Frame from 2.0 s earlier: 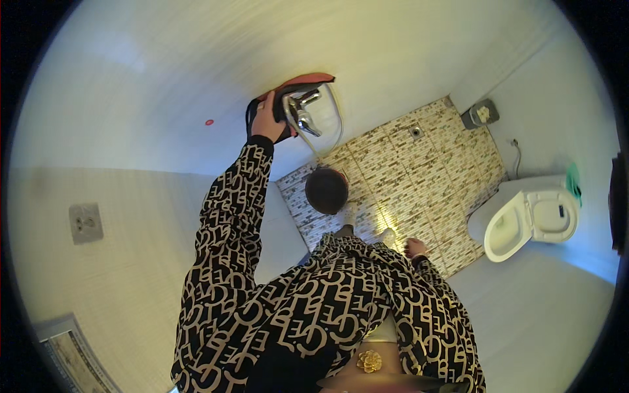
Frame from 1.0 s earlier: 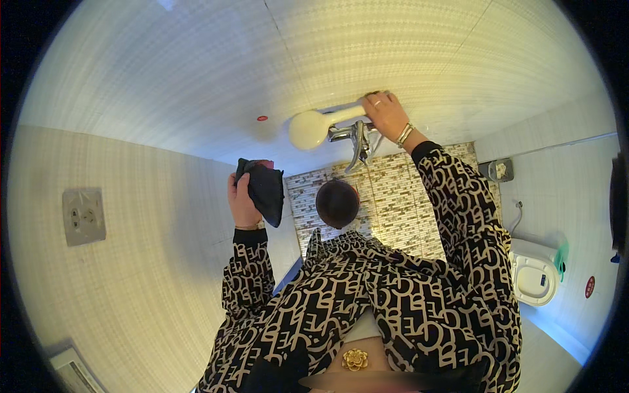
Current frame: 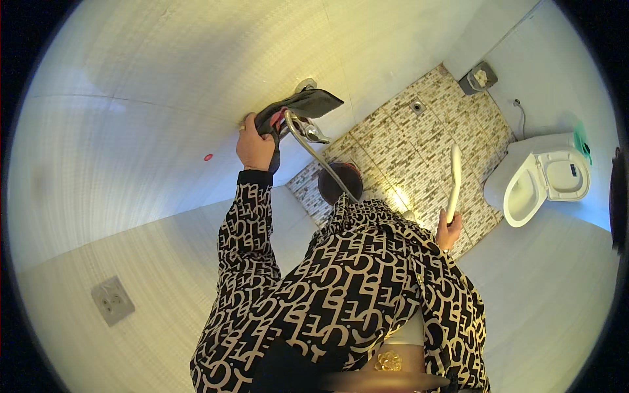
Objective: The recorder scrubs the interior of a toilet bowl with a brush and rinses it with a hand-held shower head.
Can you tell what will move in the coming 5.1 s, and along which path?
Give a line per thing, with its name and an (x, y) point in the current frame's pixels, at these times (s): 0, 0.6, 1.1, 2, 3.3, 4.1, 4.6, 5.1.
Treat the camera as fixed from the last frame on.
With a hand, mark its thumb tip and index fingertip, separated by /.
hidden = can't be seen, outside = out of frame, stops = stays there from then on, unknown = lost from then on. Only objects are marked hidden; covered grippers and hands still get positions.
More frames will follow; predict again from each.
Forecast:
dark grey and red cloth: (287, 108) (300, 117) (300, 117) (300, 117) (300, 117) hidden hidden hidden
white hand-held shower head: (456, 171) (459, 171) (517, 230) (551, 303) (582, 201) (571, 157) (560, 148) (562, 149)
chrome faucet lever: (313, 133) (313, 133) (311, 136) (266, 124) hidden hidden hidden hidden
left hand: (266, 134)/(258, 116) (295, 156)/(290, 146) (302, 144)/(304, 133) (310, 138)/(307, 132) (560, 214)/(560, 212) (564, 171)/(562, 169) (562, 164)/(559, 162) (563, 164)/(559, 162)
right hand: (443, 211)/(447, 214) (435, 211)/(440, 210) (469, 231)/(468, 237) (529, 288)/(526, 289) (522, 250)/(524, 249) (570, 201)/(569, 201) (585, 167)/(587, 164) (592, 174)/(593, 174)

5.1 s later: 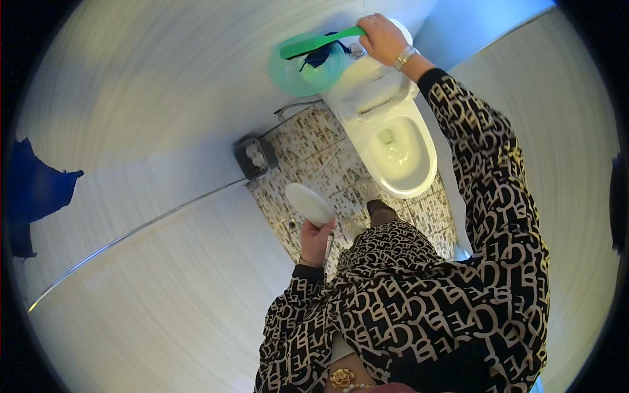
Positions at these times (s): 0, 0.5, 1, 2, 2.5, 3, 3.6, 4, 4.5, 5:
white hand-held shower head: (311, 204) (301, 194) (318, 210) (346, 206) (345, 196) (340, 195) (323, 204) (317, 207) (316, 203) (337, 189)
green scrub brush: (316, 42) (405, 113) (388, 99) (422, 87) (425, 89) (426, 101) (398, 82) (379, 86) (356, 122) (395, 116)
left hand: (331, 217)/(330, 217) (326, 208)/(328, 213) (345, 216)/(345, 223) (379, 202)/(375, 204) (377, 198)/(374, 199) (368, 198)/(365, 200) (362, 194)/(360, 196) (351, 199)/(350, 202) (345, 200)/(344, 203) (358, 196)/(356, 197)
right hand: (362, 38)/(362, 30) (415, 146)/(406, 154) (383, 127)/(377, 136) (414, 113)/(404, 125) (420, 116)/(410, 125) (416, 121)/(404, 129) (391, 107)/(377, 121) (374, 117)/(370, 118) (368, 138)/(371, 138) (399, 137)/(401, 143)

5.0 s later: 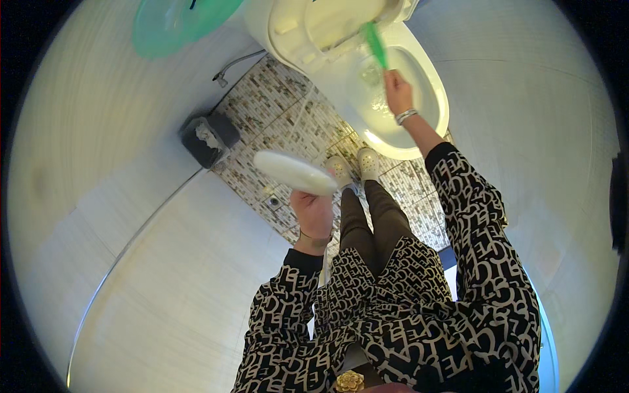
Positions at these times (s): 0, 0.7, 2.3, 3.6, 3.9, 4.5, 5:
white hand-held shower head: (296, 173) (320, 160) (319, 150) (348, 121) (349, 142) (366, 139) (349, 141)
green scrub brush: (374, 44) (380, 34) (382, 54) (426, 37) (449, 115) (446, 115) (443, 98)
left hand: (332, 178)/(330, 181) (348, 170)/(345, 176) (336, 163)/(335, 165) (364, 138)/(359, 132) (361, 158)/(355, 150) (375, 159)/(371, 150) (362, 160)/(356, 155)
right hand: (387, 73)/(391, 81) (392, 58)/(399, 65) (375, 71)/(378, 81) (418, 47)/(415, 58) (442, 121)/(441, 132) (452, 125)/(457, 128) (458, 100)/(460, 96)

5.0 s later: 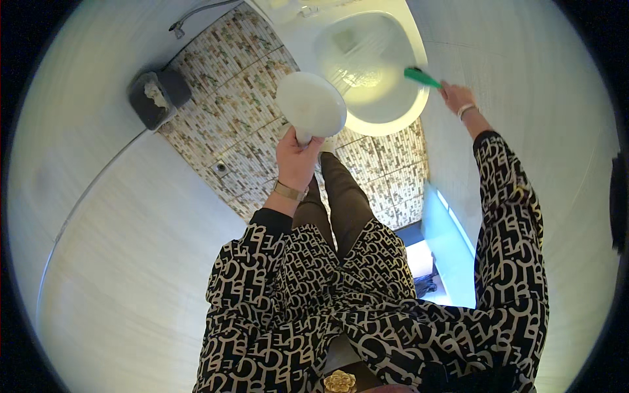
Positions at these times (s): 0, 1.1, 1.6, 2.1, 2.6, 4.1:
white hand-held shower head: (311, 106) (324, 124) (261, 106) (270, 103) (252, 112) (310, 149)
green scrub brush: (422, 78) (407, 111) (342, 23) (390, 16) (302, 42) (339, 102)
left hand: (323, 130)/(317, 123) (325, 150)/(318, 142) (278, 130)/(273, 127) (291, 126)/(284, 118) (277, 134)/(271, 130) (310, 170)/(307, 162)
right hand: (439, 82)/(441, 79) (413, 126)/(412, 115) (356, 43)/(356, 35) (397, 35)/(399, 30) (311, 65)/(317, 55) (339, 133)/(345, 124)

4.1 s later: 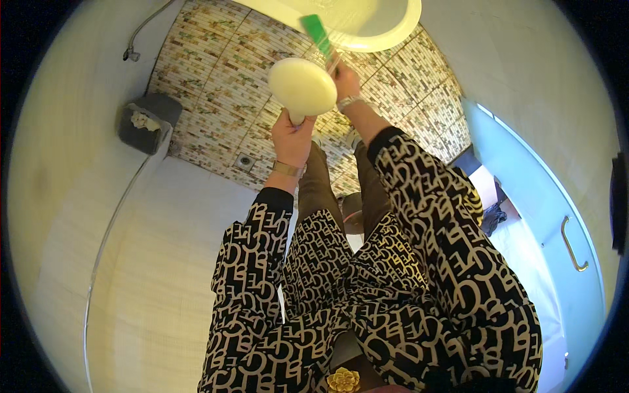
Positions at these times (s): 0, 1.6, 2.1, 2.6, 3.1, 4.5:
white hand-held shower head: (302, 87) (260, 79) (234, 80) (243, 72) (292, 35) (272, 35)
green scrub brush: (317, 34) (314, 20) (356, 34) (381, 17) outside (371, 37)
left hand: (313, 110)/(306, 104) (283, 99)/(280, 95) (258, 100)/(255, 98) (257, 100)/(256, 94) (305, 66)/(299, 63) (294, 54)/(287, 55)
right hand: (335, 66)/(338, 55) (350, 28)/(332, 21) (363, 34)/(368, 36) (396, 26)/(400, 24) outside (384, 42)/(382, 40)

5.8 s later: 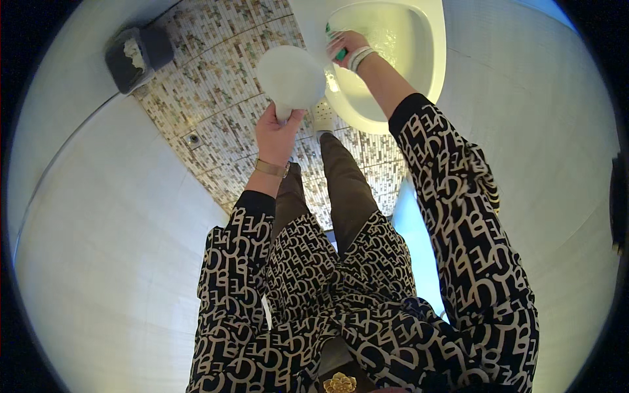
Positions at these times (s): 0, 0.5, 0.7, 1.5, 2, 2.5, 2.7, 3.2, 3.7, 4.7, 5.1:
white hand-held shower head: (291, 79) (266, 94) (292, 83) (308, 77) (259, 99) (252, 119) (204, 144) (247, 148) (251, 128) (267, 111) (238, 122)
green scrub brush: (333, 38) (303, 51) (366, 100) (410, 77) (400, 13) hidden (540, 35) (418, 140) (426, 84) (325, 10) (335, 17)
white toilet seat: hidden hidden hidden hidden outside outside outside (386, 79) (376, 86) stops
left hand: (293, 108)/(289, 102) (289, 115)/(281, 108) (291, 116)/(284, 107) (312, 111)/(304, 102) (296, 125)/(289, 112) (275, 158)/(269, 143) (240, 176)/(234, 161) (258, 181)/(253, 166) (274, 158)/(269, 152) (288, 138)/(282, 136) (271, 142)/(264, 139)
right hand: (331, 29)/(338, 32) (327, 67)/(330, 62) (370, 111)/(368, 104) (410, 85)/(411, 79) (413, 25)/(410, 23) unknown

